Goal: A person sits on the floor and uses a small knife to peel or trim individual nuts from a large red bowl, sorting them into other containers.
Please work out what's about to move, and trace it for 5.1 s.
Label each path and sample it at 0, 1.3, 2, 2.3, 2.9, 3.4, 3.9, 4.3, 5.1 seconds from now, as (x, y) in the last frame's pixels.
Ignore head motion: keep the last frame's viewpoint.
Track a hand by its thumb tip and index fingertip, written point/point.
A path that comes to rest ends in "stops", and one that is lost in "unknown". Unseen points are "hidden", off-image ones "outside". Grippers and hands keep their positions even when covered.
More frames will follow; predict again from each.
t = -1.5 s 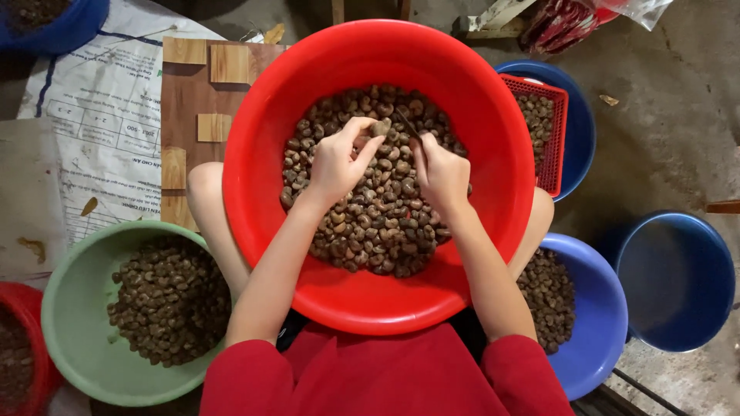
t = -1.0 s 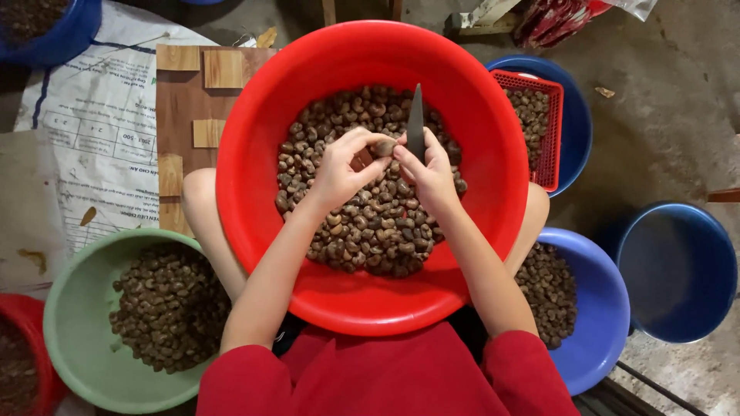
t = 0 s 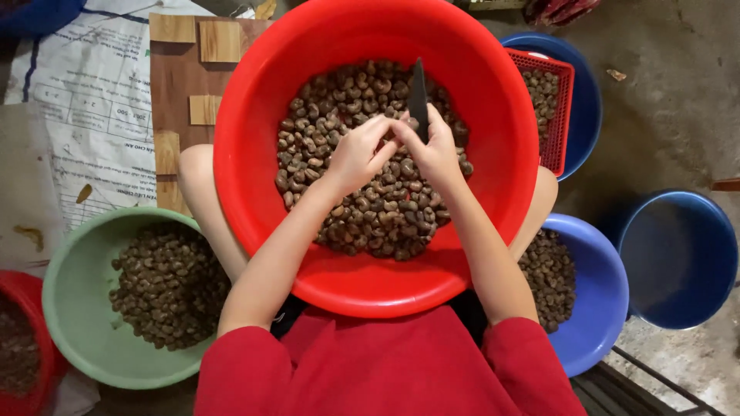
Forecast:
small dark knife: (419, 99) (518, 79) (410, 115) (417, 105) (410, 122) (432, 103) (413, 111) (431, 106) (403, 118)
brown cashew nut: hidden hidden (394, 106) (389, 103) (394, 109) (403, 132) (380, 112) (397, 132) (389, 104)
left hand: (397, 137)/(403, 133) (375, 98)/(396, 93) (395, 119)/(401, 106) (384, 116)/(394, 110) (392, 121)/(396, 111) (404, 148)/(403, 123) (383, 123)/(377, 113) (397, 143)/(396, 131) (383, 114)/(389, 119)
right hand: (398, 122)/(402, 123) (500, 91)/(516, 81) (419, 128)/(418, 119) (427, 121)/(426, 116) (413, 126)/(418, 124) (417, 123)/(415, 125) (421, 127)/(422, 129) (411, 128)/(413, 123) (409, 126)/(412, 128)

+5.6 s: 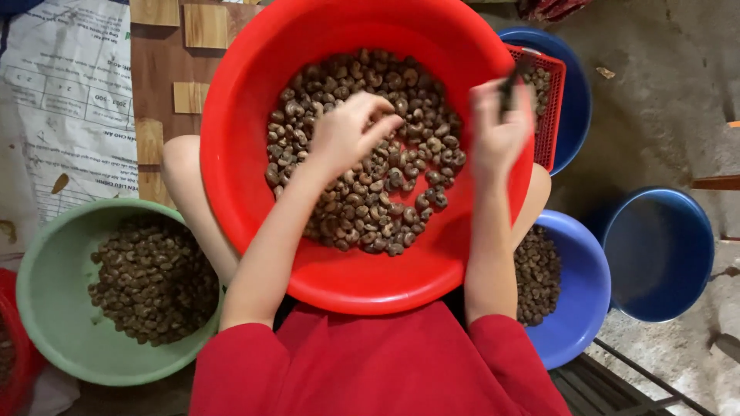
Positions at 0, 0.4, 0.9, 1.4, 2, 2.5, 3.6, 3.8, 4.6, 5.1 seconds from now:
small dark knife: (509, 88) (603, 82) (466, 75) (408, 96) (396, 70) (386, 94) (408, 87) (403, 102) (394, 100) (414, 90)
brown cashew nut: hidden hidden hidden hidden (379, 76) (370, 84) (389, 96) (385, 100) (378, 90) (392, 121)
left hand: (395, 118)/(388, 110) (377, 137)/(375, 104) (401, 159)/(403, 144) (381, 126)/(366, 113) (376, 88)/(377, 72) (368, 91)/(367, 77) (380, 102)/(392, 117) (382, 104)/(393, 118) (370, 96)/(385, 115) (394, 137)/(392, 118)
right hand: (485, 90)/(485, 83) (570, 70)/(594, 75) (445, 96)/(461, 84) (397, 117)/(414, 118) (385, 88)/(386, 82) (395, 107)/(402, 109) (403, 107)/(400, 105) (400, 108)/(392, 108) (400, 109)/(408, 117) (405, 115)/(401, 114)

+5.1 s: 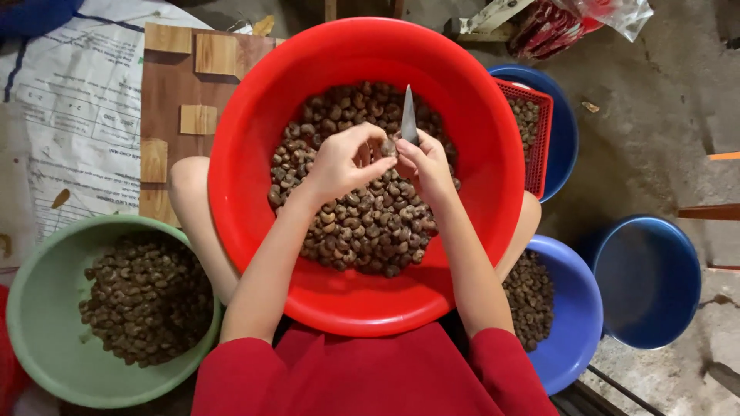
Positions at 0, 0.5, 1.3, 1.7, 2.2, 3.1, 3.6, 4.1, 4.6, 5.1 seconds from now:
small dark knife: (408, 119) (397, 129) (587, 121) (488, 121) (400, 135) (421, 128) (414, 124) (409, 131) (430, 129) (401, 140)
brown cashew nut: (387, 147) (377, 136) hidden hidden hidden hidden hidden hidden hidden hidden
brown cashew nut: hidden hidden hidden (387, 148) (375, 124) (393, 152) (388, 137) (394, 150) (400, 154) (386, 135)
left hand: (390, 162)/(388, 144) (375, 143)/(379, 132) (354, 184)/(358, 178) (384, 158)/(383, 158) (375, 134)/(378, 127) (388, 160)/(389, 141) (389, 148)/(389, 130) (392, 159)/(395, 142) (403, 166)/(404, 148) (388, 145)/(389, 134)
right hand: (400, 141)/(396, 140) (397, 133)/(408, 140) (564, 111)/(579, 108) (477, 120)/(474, 120) (405, 144)/(408, 143) (416, 140)/(412, 152) (418, 140)/(409, 140) (415, 146)/(419, 148) (412, 150)/(413, 151) (403, 149)/(409, 156)

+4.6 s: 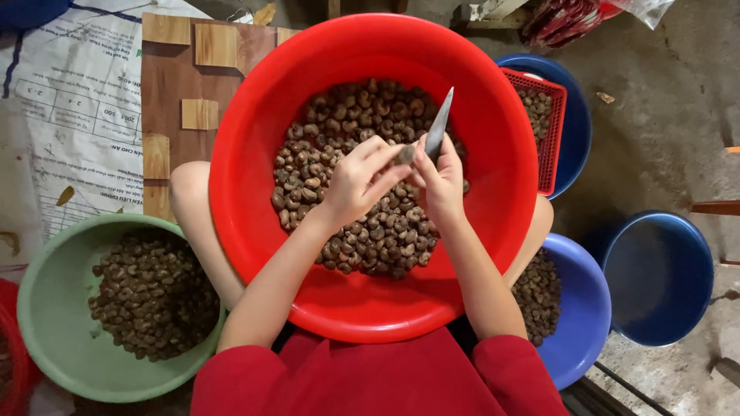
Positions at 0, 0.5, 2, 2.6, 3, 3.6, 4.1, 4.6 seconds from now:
small dark knife: (438, 127) (406, 138) (426, 121) (405, 138) (418, 128) (443, 114) (419, 124) (440, 104)
brown cashew nut: (406, 154) (391, 137) (406, 144) (393, 133) (397, 136) (414, 147) (396, 125) (402, 137)
left hand: (408, 169)/(409, 149) (393, 147)/(394, 135) (399, 159)/(409, 141) (390, 144)/(396, 124) (391, 148)/(396, 128) (405, 149)/(419, 167) (391, 138)/(404, 135) (399, 153)/(399, 133)
right hand: (418, 149)/(419, 150) (409, 148)/(415, 155) (409, 147)/(412, 135) (406, 149)/(409, 146) (420, 144)/(425, 141) (427, 137)/(423, 129) (424, 141)/(423, 134) (435, 122)/(425, 133)

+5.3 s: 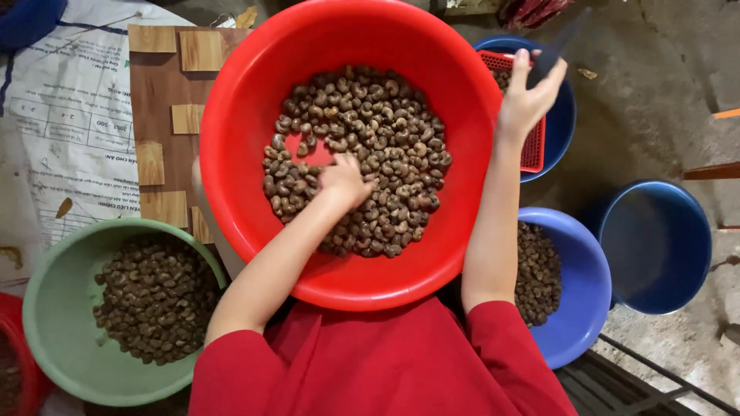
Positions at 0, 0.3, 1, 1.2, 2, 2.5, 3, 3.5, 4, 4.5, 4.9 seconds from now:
small dark knife: (552, 52) (537, 50) (459, 82) (405, 129) (404, 104) (405, 111) (384, 126) (410, 111) (400, 117) (390, 118) (397, 119)
brown cashew nut: hidden hidden hidden hidden (386, 123) (384, 126) (374, 117) (379, 131) (373, 127) (366, 130) (380, 143)
left hand: (374, 185)/(346, 152) (437, 233)/(436, 207) (368, 171)/(369, 152) (331, 162)/(336, 151) (379, 124)/(388, 113) (381, 134)/(386, 115) (370, 128)/(378, 122) (379, 147)/(375, 126) (374, 142)/(372, 120) (363, 141)/(365, 119) (382, 156)/(387, 138)
right hand: (525, 53)/(534, 53) (514, 57)/(517, 59) (442, 93)/(453, 89) (412, 149)/(413, 136) (391, 126)/(389, 115) (388, 138)/(393, 129) (392, 136)/(398, 133) (404, 126)/(403, 131) (393, 132)/(391, 128) (400, 131)/(408, 139) (390, 143)/(390, 133)

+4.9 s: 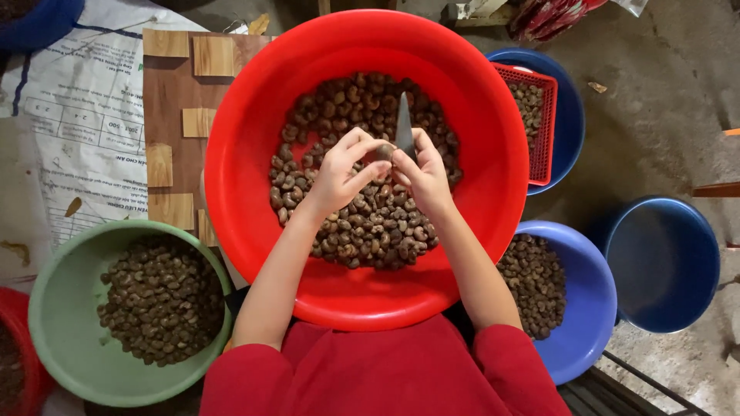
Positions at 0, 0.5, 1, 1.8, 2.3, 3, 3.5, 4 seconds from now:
small dark knife: (404, 127) (389, 136) (603, 116) (560, 105) (538, 100) (501, 104) (467, 117) (447, 126)
brown cashew nut: hidden hidden hidden hidden hidden (453, 143) (441, 141) (419, 133)
left hand: (387, 165)/(392, 147) (380, 157)/(380, 149) (376, 151)/(345, 112) (445, 235)/(448, 213) (356, 254)/(346, 239) (452, 156)/(459, 143) (440, 158)/(436, 128) (417, 145)/(421, 130)
right hand: (396, 151)/(395, 141) (398, 148)/(397, 149) (575, 104)/(594, 101) (541, 112)/(544, 112) (528, 109)/(526, 111) (492, 116)/(495, 115) (452, 144)/(449, 132) (450, 148)/(444, 147)

